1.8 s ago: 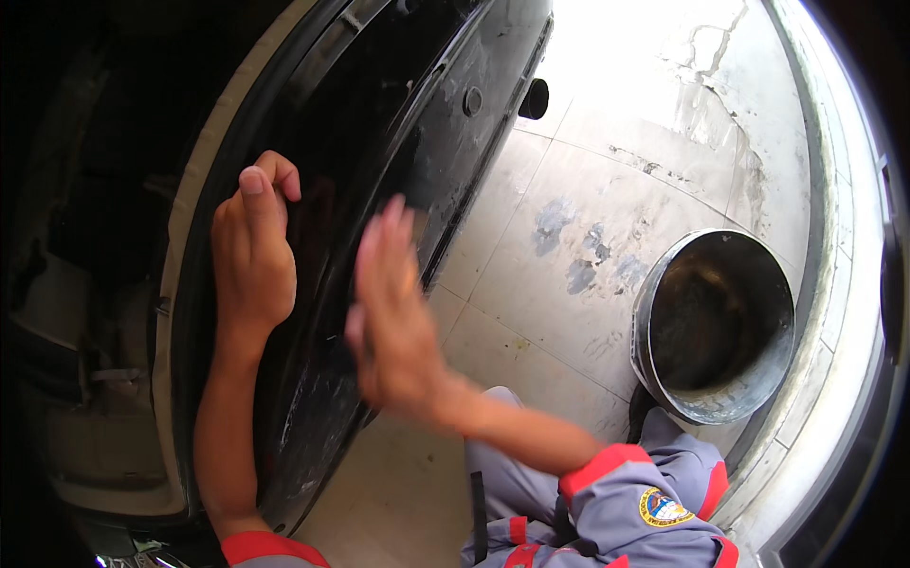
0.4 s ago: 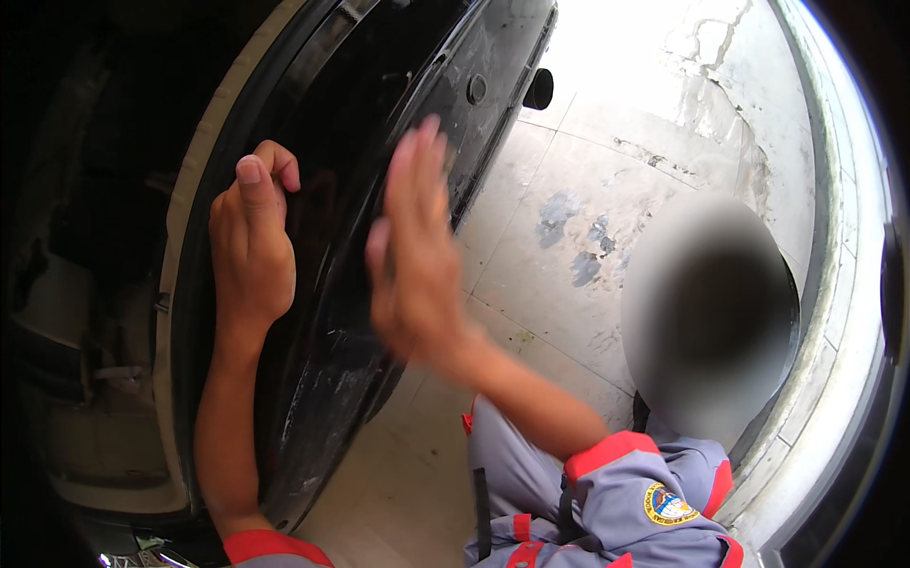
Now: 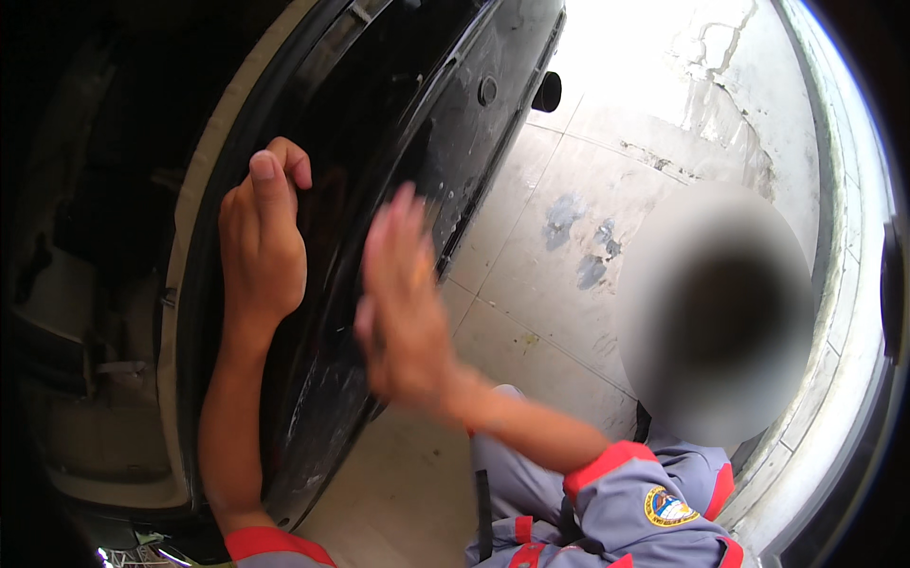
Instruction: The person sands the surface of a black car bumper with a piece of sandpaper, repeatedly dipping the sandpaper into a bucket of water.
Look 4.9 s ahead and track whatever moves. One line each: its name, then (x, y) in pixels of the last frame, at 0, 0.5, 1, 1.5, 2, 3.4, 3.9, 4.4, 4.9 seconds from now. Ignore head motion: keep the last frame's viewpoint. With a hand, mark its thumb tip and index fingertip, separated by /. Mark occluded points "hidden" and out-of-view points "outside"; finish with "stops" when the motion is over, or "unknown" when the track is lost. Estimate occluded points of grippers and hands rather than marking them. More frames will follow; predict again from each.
dark folded sandpaper: hidden (422, 227) (414, 250) (408, 269) (455, 150) (570, 179) (522, 222) (459, 250) (460, 252)
left hand: (252, 143)/(297, 191) (256, 139)/(302, 187) (248, 144)/(297, 190) (242, 146)/(290, 191) (231, 152)/(280, 187) (202, 167)/(266, 200) (196, 175)/(258, 208) (214, 164)/(273, 200) (429, 468)/(361, 372)
right hand: (364, 304)/(383, 220) (377, 309)/(372, 231) (376, 255)/(389, 166) (386, 311)/(392, 237) (409, 229)/(439, 150) (587, 198)/(578, 169) (546, 240)/(534, 225) (488, 275)/(488, 249) (495, 262)/(491, 252)

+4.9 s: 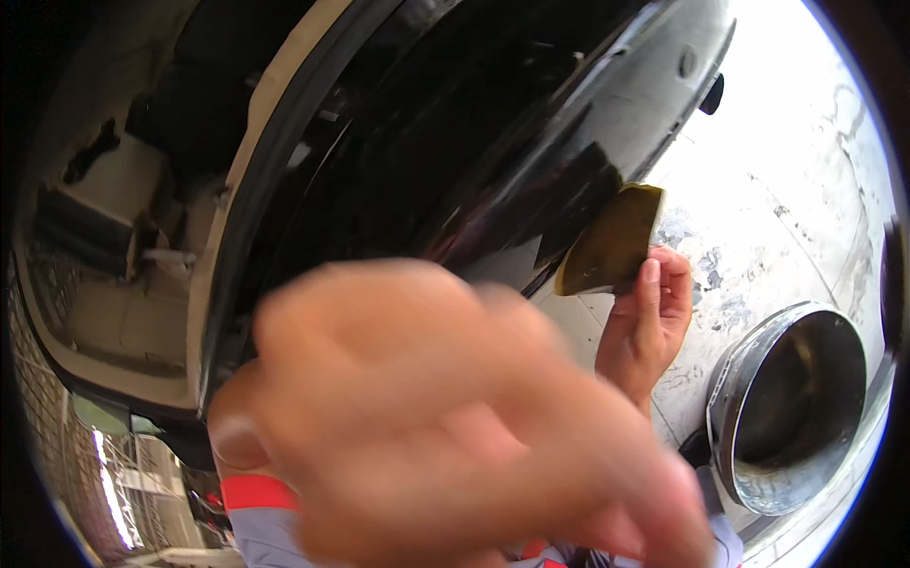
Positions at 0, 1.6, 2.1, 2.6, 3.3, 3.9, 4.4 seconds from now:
dark folded sandpaper: (611, 241) hidden hidden hidden (623, 326) (726, 179) (822, 341)

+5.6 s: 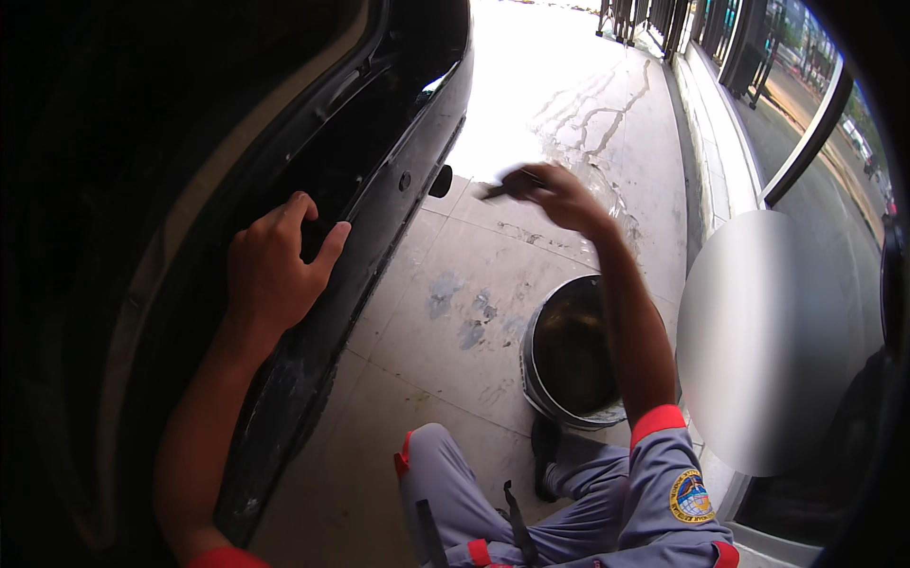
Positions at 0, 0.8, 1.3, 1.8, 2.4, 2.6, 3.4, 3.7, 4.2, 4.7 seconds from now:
dark folded sandpaper: (509, 185) (438, 197) (425, 184) (413, 192) (396, 207) (391, 212) (379, 236) (376, 240) (399, 199) (420, 164)
left hand: (347, 224)/(317, 224) (318, 234)/(300, 225) (289, 245)/(264, 235) (311, 235)/(267, 231) (304, 232)/(264, 226) (302, 234)/(263, 230) (302, 232)/(263, 227) (300, 229)/(270, 222) (304, 227)/(272, 220) (306, 233)/(267, 226)
right hand: (531, 194)/(512, 189) (435, 207)/(455, 177) (404, 204)/(438, 167) (388, 225)/(413, 186) (365, 272)/(388, 221) (369, 261)/(396, 212) (369, 269)/(389, 224) (367, 276)/(385, 229) (387, 234)/(410, 193) (389, 221)/(412, 182)

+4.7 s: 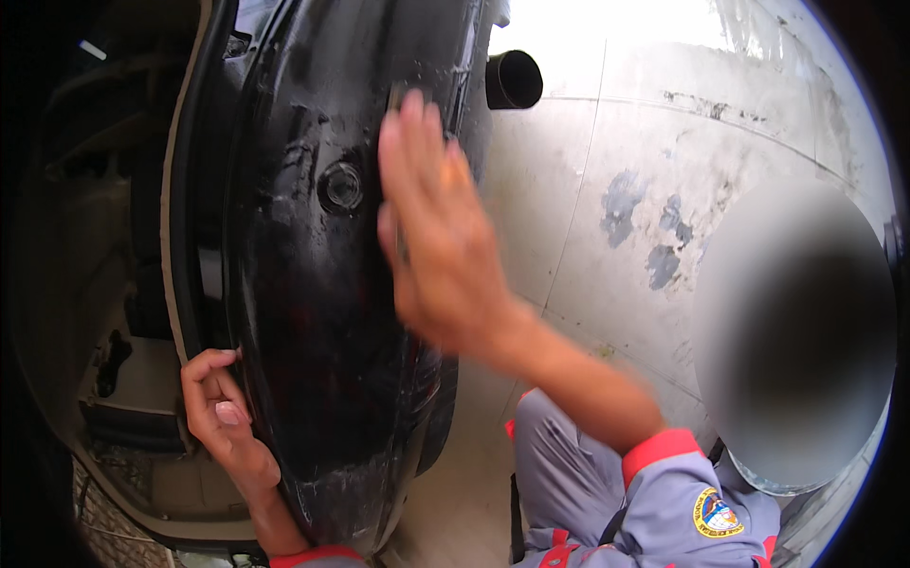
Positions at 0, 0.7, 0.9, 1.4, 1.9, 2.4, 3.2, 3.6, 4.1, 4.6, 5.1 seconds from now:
dark folded sandpaper: (397, 102) (417, 80) (389, 262) (419, 80) (397, 226) (389, 188) (392, 94) (367, 59) (345, 82) (345, 58) (406, 39)
left hand: (216, 402)/(228, 350) (221, 395)/(233, 348) (215, 401)/(224, 352) (214, 394)/(226, 348) (211, 399)/(225, 351) (205, 402)/(219, 349) (218, 394)/(227, 349) (220, 393)/(226, 350) (227, 395)/(236, 352) (218, 398)/(230, 353) (226, 385)/(238, 348)
right hand: (397, 233)/(395, 148) (416, 215)/(412, 121) (405, 337)/(385, 268) (409, 221)/(404, 133) (400, 310)/(401, 226) (395, 300)/(392, 217) (412, 225)/(392, 144) (406, 179)/(371, 97) (421, 160)/(351, 91) (421, 147)/(349, 69) (426, 187)/(405, 102)

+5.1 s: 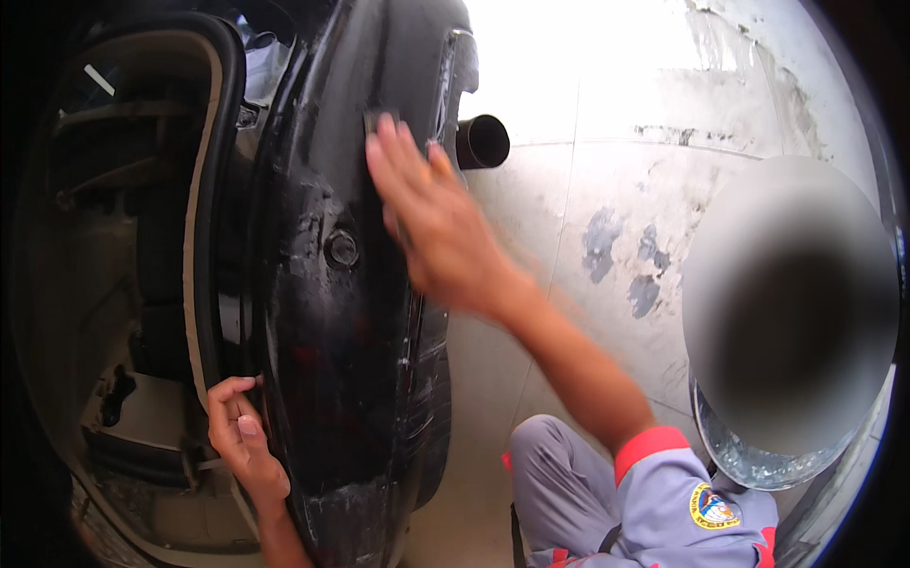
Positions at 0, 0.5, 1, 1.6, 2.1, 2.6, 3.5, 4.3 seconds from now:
dark folded sandpaper: (380, 126) (371, 290) (402, 161) (364, 339) (383, 218) (385, 379) (368, 290) (347, 428)
right hand: (403, 251)/(381, 182) (384, 328)/(373, 260) (397, 267)/(391, 196) (390, 399)/(371, 350) (386, 348)/(375, 283) (392, 422)/(381, 373) (374, 397)/(357, 347) (378, 453)/(351, 419)

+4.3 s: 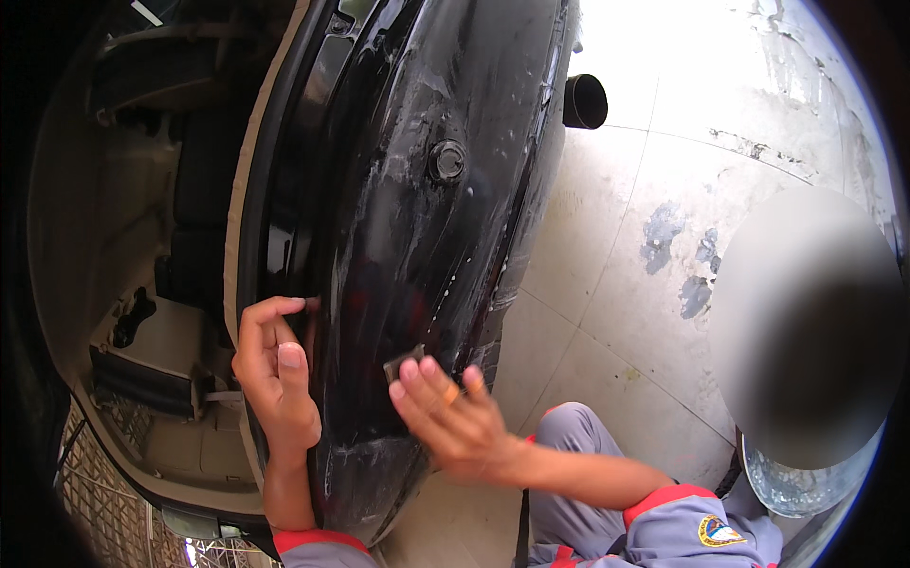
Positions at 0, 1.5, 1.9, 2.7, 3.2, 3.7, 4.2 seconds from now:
dark folded sandpaper: (404, 368) hidden (452, 50) (396, 196) (441, 60) (428, 85) (415, 111)
left hand: (291, 335)/(296, 302) (332, 323)/(326, 306) stops
right hand: (430, 400)/(411, 358) (860, 231)/(845, 215) (477, 120)/(456, 38) (408, 272)/(395, 180) (436, 194)/(427, 100) (407, 301)/(390, 209) (428, 214)/(412, 117)

